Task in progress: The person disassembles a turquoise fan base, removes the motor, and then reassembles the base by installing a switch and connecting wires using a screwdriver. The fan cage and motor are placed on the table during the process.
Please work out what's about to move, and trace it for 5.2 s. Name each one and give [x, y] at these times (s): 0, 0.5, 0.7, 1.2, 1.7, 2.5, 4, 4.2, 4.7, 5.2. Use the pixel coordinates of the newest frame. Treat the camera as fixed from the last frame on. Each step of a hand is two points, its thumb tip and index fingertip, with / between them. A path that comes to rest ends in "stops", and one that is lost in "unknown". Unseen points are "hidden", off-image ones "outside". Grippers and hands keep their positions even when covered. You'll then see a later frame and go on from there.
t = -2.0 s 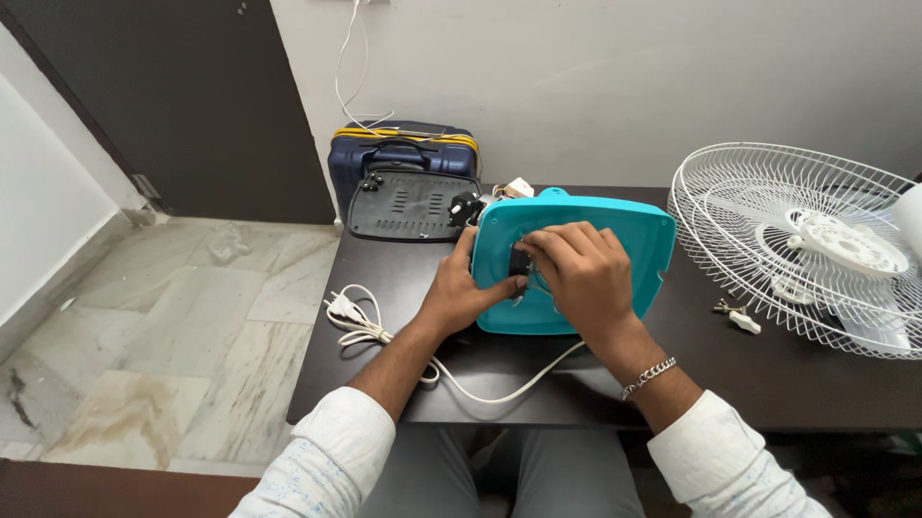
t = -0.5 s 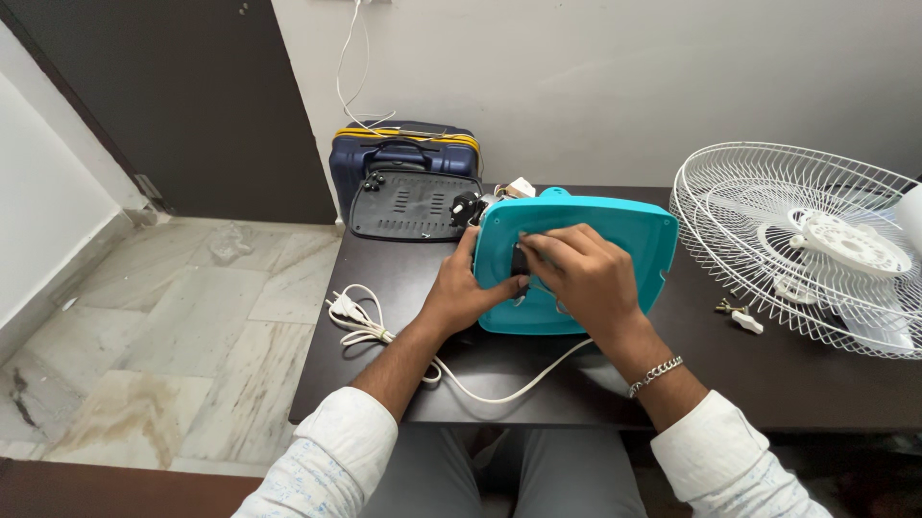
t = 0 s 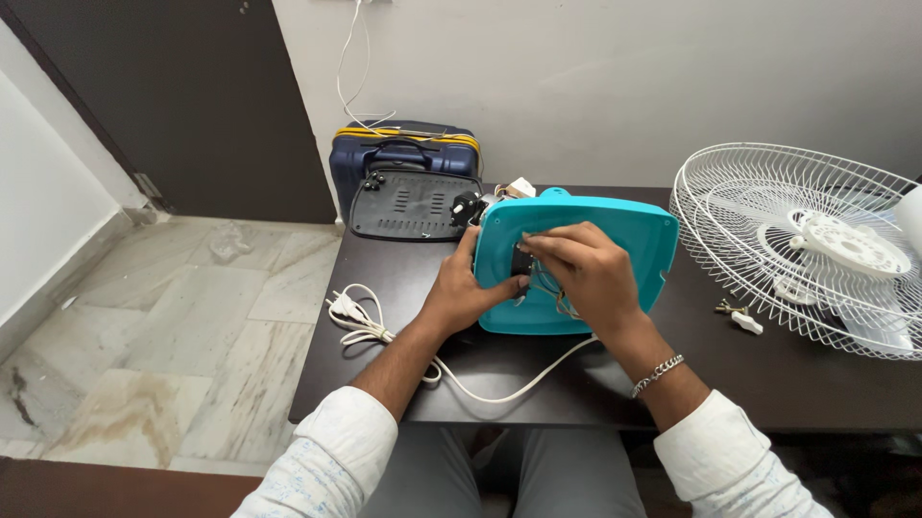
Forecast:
right hand: [531, 253]/[527, 238] [524, 252]/[533, 239] [531, 250]/[529, 238] [532, 254]/[529, 242] [522, 248]/[536, 240] [528, 254]/[530, 243] [528, 251]/[537, 245] [536, 256]/[552, 249] [709, 284]/[665, 318] [709, 347]/[674, 381]

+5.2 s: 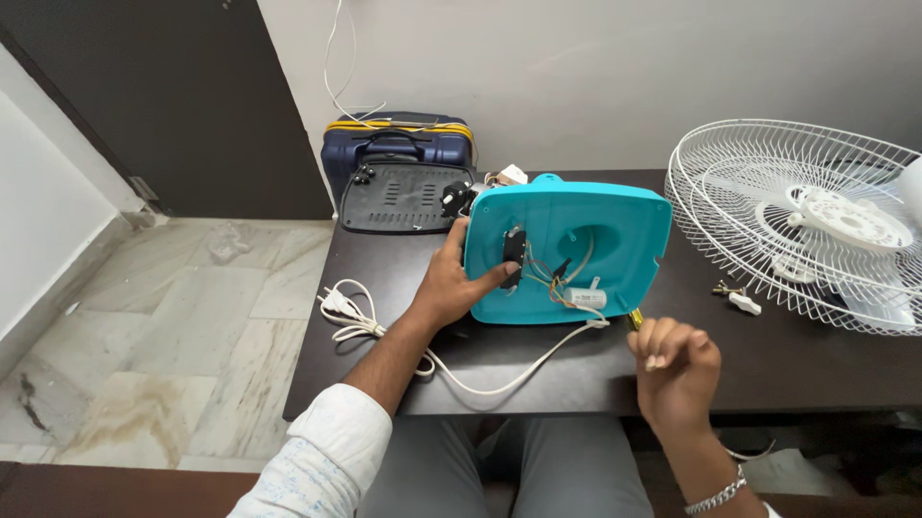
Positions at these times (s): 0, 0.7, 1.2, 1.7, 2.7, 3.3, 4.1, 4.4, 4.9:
yellow-handled screwdriver: [635, 318] [635, 318] [659, 316] [732, 286] [531, 311] [550, 281] [536, 279] [540, 281] [545, 283]
right hand: [703, 330]/[669, 365] [637, 326]/[672, 322] [663, 327]/[672, 305] [718, 273]/[732, 274] [519, 313]/[521, 297] [528, 269]/[544, 264] [525, 269]/[526, 260] [531, 268]/[528, 258] [536, 269]/[536, 261]

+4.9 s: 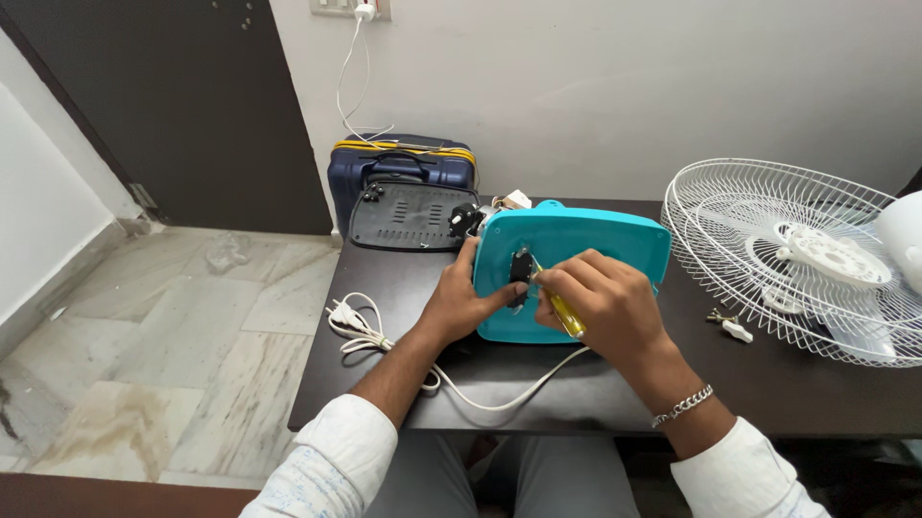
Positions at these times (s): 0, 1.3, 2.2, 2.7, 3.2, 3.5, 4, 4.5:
yellow-handled screwdriver: [556, 302] [558, 303] [561, 285] [568, 297] [562, 295] [545, 282] [539, 284] [541, 289]
right hand: [546, 289]/[548, 281] [543, 292]/[545, 282] [540, 279]/[560, 263] [549, 303]/[567, 290] [540, 303]/[560, 293] [539, 306]/[538, 286] [529, 313]/[529, 288] [540, 322]/[518, 312]

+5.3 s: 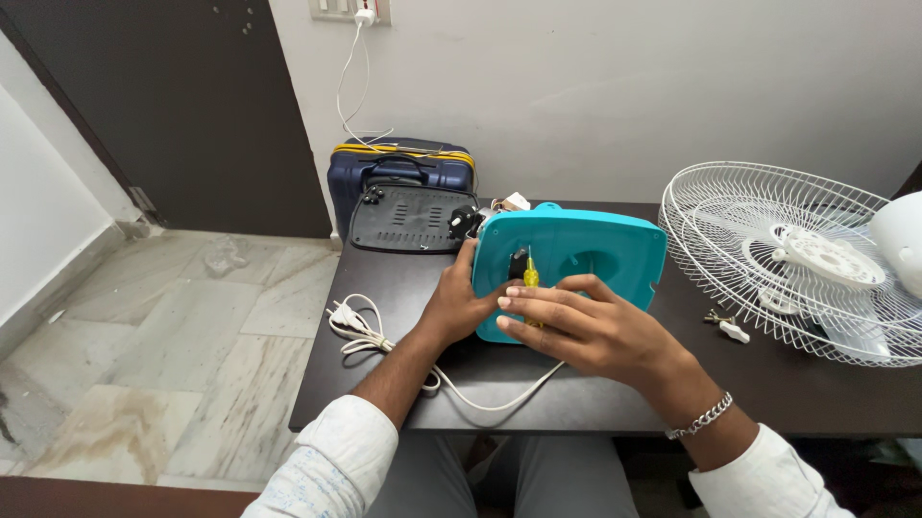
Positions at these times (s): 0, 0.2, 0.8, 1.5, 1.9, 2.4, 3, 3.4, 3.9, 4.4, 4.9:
right hand: [532, 336]/[501, 325] [530, 341]/[500, 329] [533, 344]/[502, 331] [537, 319]/[517, 305] [540, 326]/[519, 315] [532, 326]/[514, 320] [535, 310]/[527, 301] [529, 318]/[517, 310] [540, 303]/[529, 294] [533, 303]/[525, 290] [526, 314]/[513, 302]

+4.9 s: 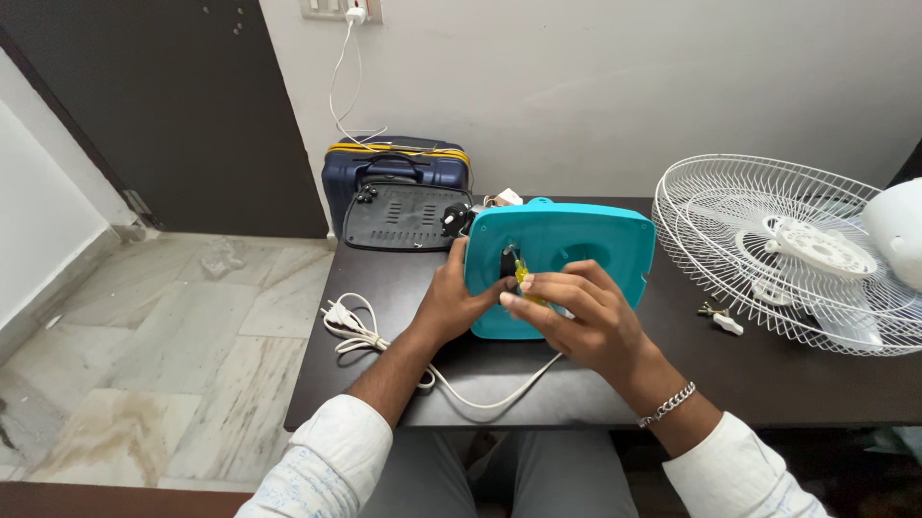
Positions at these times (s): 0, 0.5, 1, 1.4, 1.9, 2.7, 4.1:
right hand: [519, 309]/[506, 298] [523, 307]/[512, 299] [527, 311]/[520, 288] [509, 327]/[498, 325] [531, 299]/[514, 291] [537, 305]/[524, 296] [516, 313]/[505, 310]

